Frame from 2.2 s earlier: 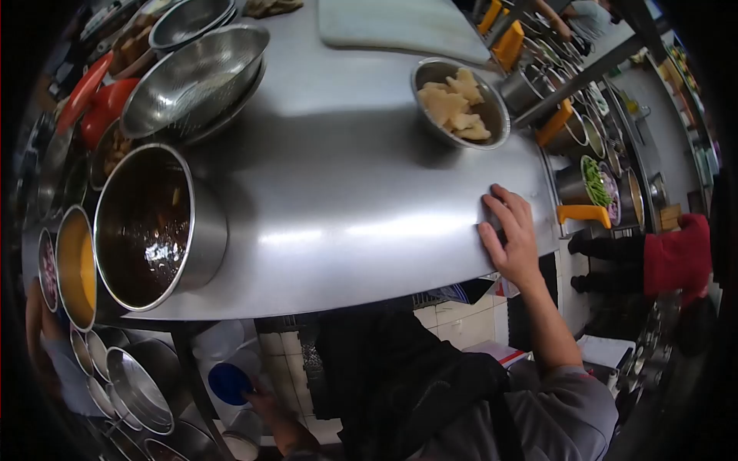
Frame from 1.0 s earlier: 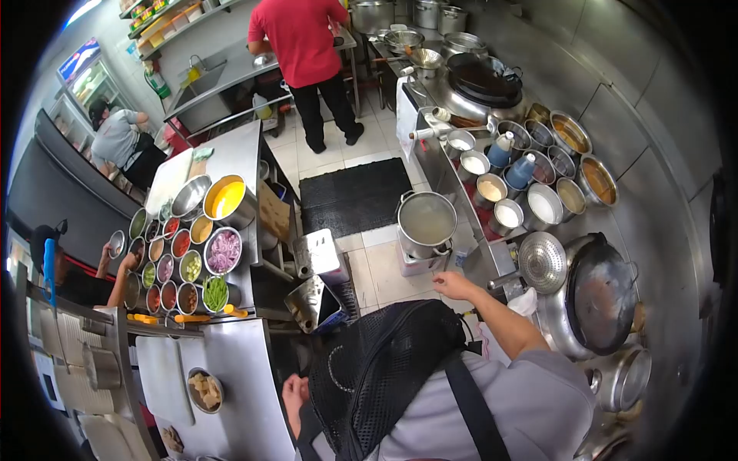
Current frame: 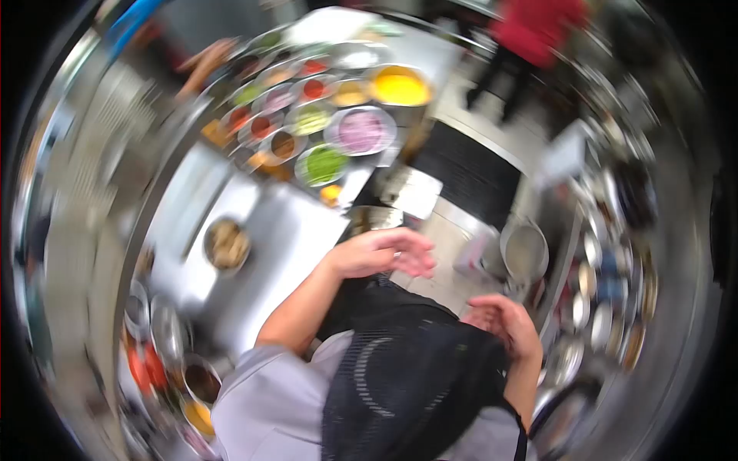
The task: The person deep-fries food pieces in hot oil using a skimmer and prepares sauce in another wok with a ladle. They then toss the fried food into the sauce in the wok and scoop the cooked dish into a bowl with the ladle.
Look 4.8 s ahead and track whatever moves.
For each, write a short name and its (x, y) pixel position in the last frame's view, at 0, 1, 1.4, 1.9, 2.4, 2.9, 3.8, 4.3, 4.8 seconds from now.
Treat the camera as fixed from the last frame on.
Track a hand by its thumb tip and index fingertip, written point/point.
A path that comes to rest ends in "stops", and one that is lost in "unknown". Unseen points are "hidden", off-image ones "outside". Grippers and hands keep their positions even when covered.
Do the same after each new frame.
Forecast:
steel mixing bowl: (227, 244) (245, 255) (385, 196) (462, 137) (531, 88) (579, 81) (628, 98) (643, 112) (632, 108)
battered food pieces: (228, 244) (249, 253) (388, 196) (462, 139) (525, 92) (570, 88) (618, 113) (635, 128) (646, 161)
wire skimmer with wooden handle: (608, 96) (608, 96) (608, 96) (608, 96) (608, 96) (611, 90) (637, 93) (649, 111) (659, 128)
left hand: (398, 252)/(425, 243) (252, 283)/(242, 274) (375, 226)/(367, 208) (456, 150)/(449, 140) (524, 88)/(521, 84) (573, 77)/(570, 75) (619, 94)/(620, 91) (634, 109)/(637, 106) (625, 109)/(627, 106)
right hand: (499, 305)/(471, 299) (447, 285)/(450, 276) (487, 256)/(488, 245) (557, 167)/(557, 167) (595, 123)/(596, 129) (609, 111)/(608, 119) (622, 112)/(622, 115) (631, 129)/(631, 131) (638, 150)/(639, 153)

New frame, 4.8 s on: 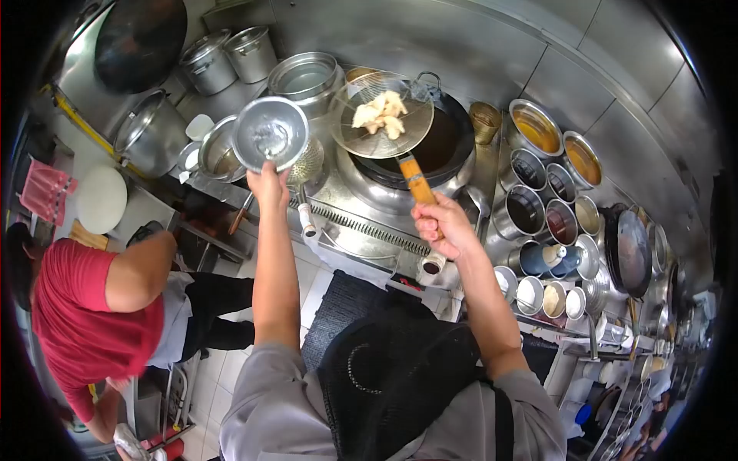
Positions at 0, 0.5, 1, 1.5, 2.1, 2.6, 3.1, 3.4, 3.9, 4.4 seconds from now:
steel mixing bowl: (270, 135) (286, 242) (279, 253) (289, 265) (285, 294) (299, 321) (358, 254) (508, 354) outside hidden
battered food pieces: (379, 114) (418, 126) (408, 131) stops
wire skimmer with wooden handle: (382, 114) (414, 124) (424, 113) (456, 84) (281, 90) (227, 144) (234, 149) stops
left hand: (273, 157)/(262, 145) (288, 267)/(281, 256) (282, 278)/(275, 266) (291, 288)/(286, 277) (292, 318)/(285, 310) (301, 343)/(293, 338) (335, 274)/(330, 260) (446, 314)/(452, 296) (512, 400)/(511, 397) (556, 401)/(552, 396)
right hand: (420, 206)/(422, 197) (443, 186)/(446, 177) (460, 181)/(464, 159) (462, 176)/(477, 156) (302, 147)/(303, 148) (253, 162)/(258, 167) (399, 251)/(399, 241) (497, 353)/(506, 337) outside outside

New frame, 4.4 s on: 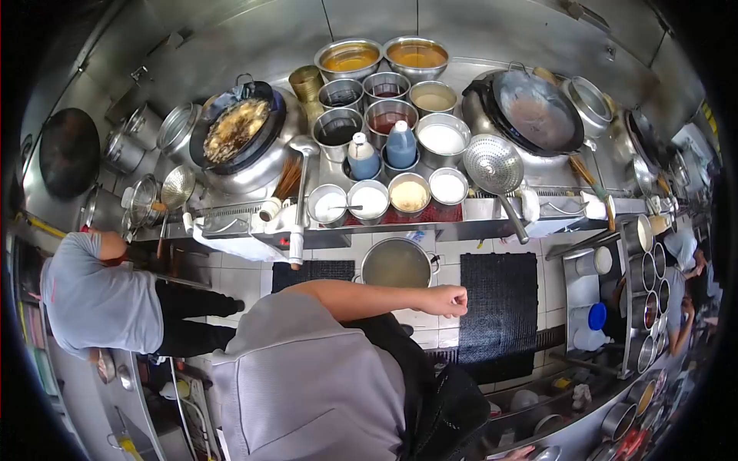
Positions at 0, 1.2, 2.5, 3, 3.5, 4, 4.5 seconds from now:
long steel ladle: hidden (632, 194) hidden hidden (627, 180) (616, 162) (544, 63)
left hand: (464, 309)/(461, 305) (597, 270)/(596, 277) (627, 345)/(623, 342) (612, 348)/(609, 345) (586, 264)/(581, 264) (547, 205)/(543, 206) (555, 198)/(550, 199)
right hand: (531, 447)/(528, 443) (544, 388)/(541, 388) outside (622, 413)/(623, 415) (618, 222)/(626, 208) (616, 204)/(617, 196) (558, 97)/(550, 85)

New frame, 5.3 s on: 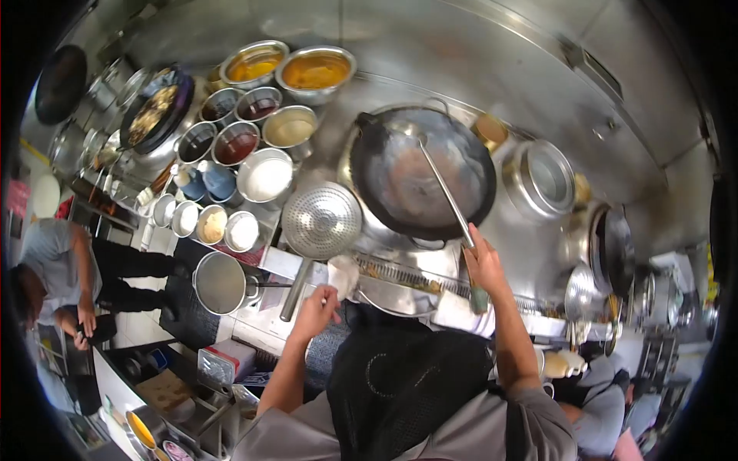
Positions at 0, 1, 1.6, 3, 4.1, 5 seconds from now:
long steel ladle: (441, 184) (484, 430) outside outside stops
left hand: (335, 293)/(334, 292) (419, 373)/(418, 370) outside outside outside outside
right hand: (469, 248)/(474, 222) (418, 456)/(430, 443) outside outside outside outside

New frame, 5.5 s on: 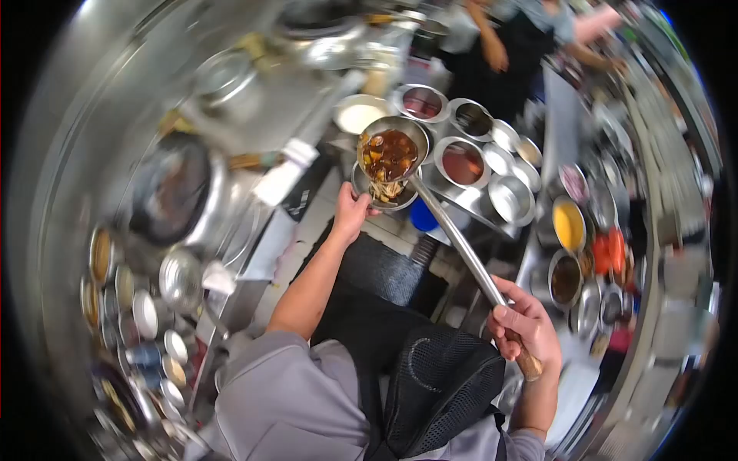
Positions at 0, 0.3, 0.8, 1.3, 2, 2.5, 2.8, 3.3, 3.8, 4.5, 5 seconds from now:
long steel ladle: (444, 221) (216, 162) (166, 169) (166, 171) (195, 150) (195, 135) (176, 130) (179, 178) (188, 182) (160, 181) (176, 165)
small steel bowl: (385, 187) (211, 192) (169, 264) (164, 262) (128, 199) (135, 175) (145, 192) (217, 352) (444, 407) (515, 404) (515, 404)
sliced mushrooms and aromatics: (387, 192) (239, 198) (194, 270) (191, 272) (154, 204) (179, 199) stops
left hand: (369, 191)/(360, 191) (215, 213)/(210, 210) (179, 283)/(176, 284) (173, 280)/(171, 282) (137, 218)/(130, 217) (137, 198)/(132, 194) (149, 215)/(141, 216) (236, 348)/(235, 350) (445, 392)/(438, 395) (438, 372)/(431, 367) (198, 198)/(187, 197)
right hand: (499, 306)/(490, 279) (265, 172)/(264, 166) (218, 169)/(204, 161) (214, 176)/(199, 165) (258, 139)/(231, 140) (259, 123)/(232, 126) (240, 121)/(216, 121) (228, 135)/(209, 148) (230, 120)/(211, 131) (197, 174)/(188, 168) (226, 137)/(205, 144)

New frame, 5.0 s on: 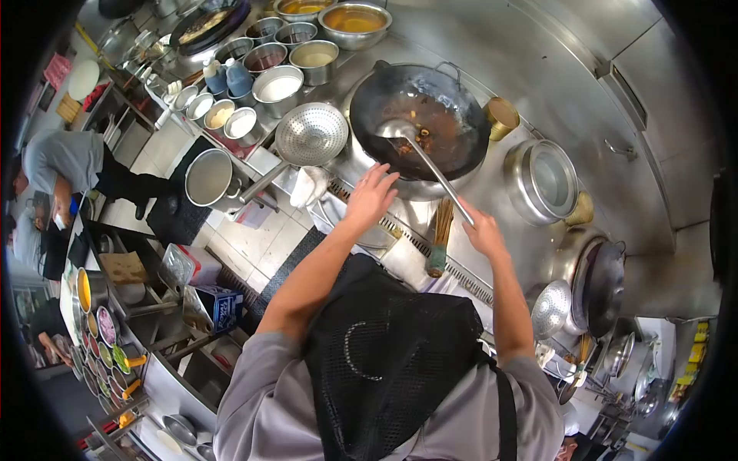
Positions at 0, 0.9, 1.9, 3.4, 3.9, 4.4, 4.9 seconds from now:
long steel ladle: (434, 171) (496, 242) hidden (406, 258) stops
left hand: (394, 188)/(396, 173) (385, 198)/(391, 179) (418, 332)/(433, 330) (225, 243)/(227, 244) (192, 246)/(191, 246) (206, 227)/(212, 222) (222, 213)/(236, 219)
right hand: (467, 222)/(463, 195) (466, 288)/(485, 269) (403, 195)/(404, 192) (219, 261)/(222, 255) (202, 260)/(204, 254) (215, 251)/(217, 246) (214, 252)/(214, 248)

